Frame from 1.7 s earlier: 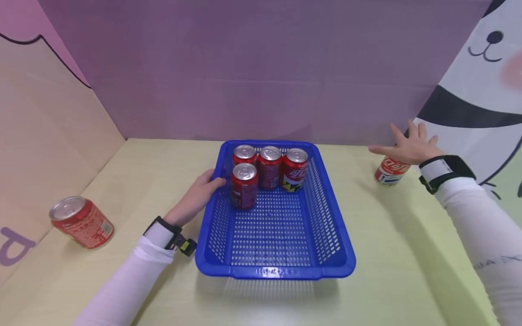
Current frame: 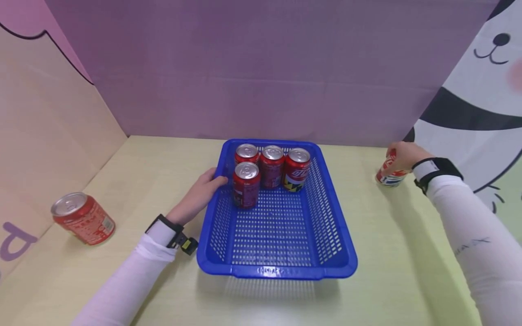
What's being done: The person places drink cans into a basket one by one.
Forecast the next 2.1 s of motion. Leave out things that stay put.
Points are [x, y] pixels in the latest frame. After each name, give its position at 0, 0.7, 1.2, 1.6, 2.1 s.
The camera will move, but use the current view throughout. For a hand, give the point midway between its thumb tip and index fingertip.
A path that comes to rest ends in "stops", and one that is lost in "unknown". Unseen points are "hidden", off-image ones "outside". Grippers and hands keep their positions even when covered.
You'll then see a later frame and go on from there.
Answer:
red cola can with white and blue label: [392, 169] [392, 169] [388, 168] [385, 162] [365, 137]
right hand: [385, 167] [385, 166] [382, 165] [380, 159] [358, 138]

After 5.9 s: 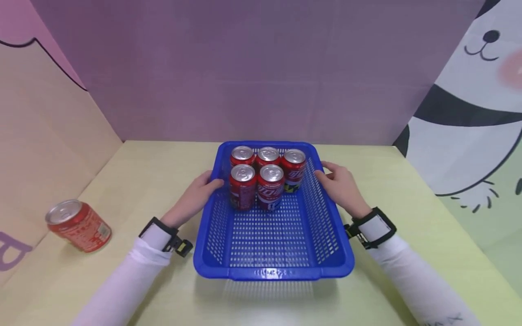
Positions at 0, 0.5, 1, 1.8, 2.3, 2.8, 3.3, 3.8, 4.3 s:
red cola can with yellow and black label: [79, 225] [79, 225] [79, 225] [86, 233] [94, 227] [109, 213] [134, 191] [179, 153] [252, 157]
left hand: [224, 175] [191, 160] [116, 173] [107, 216] [110, 220] [122, 209] [142, 191] [185, 159] [258, 161]

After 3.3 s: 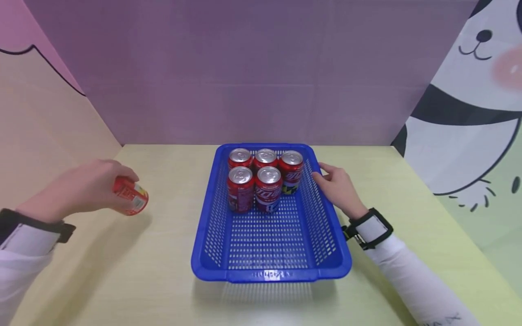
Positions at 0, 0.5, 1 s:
red cola can with yellow and black label: [129, 196] [174, 156] [249, 158]
left hand: [138, 195] [181, 161] [255, 162]

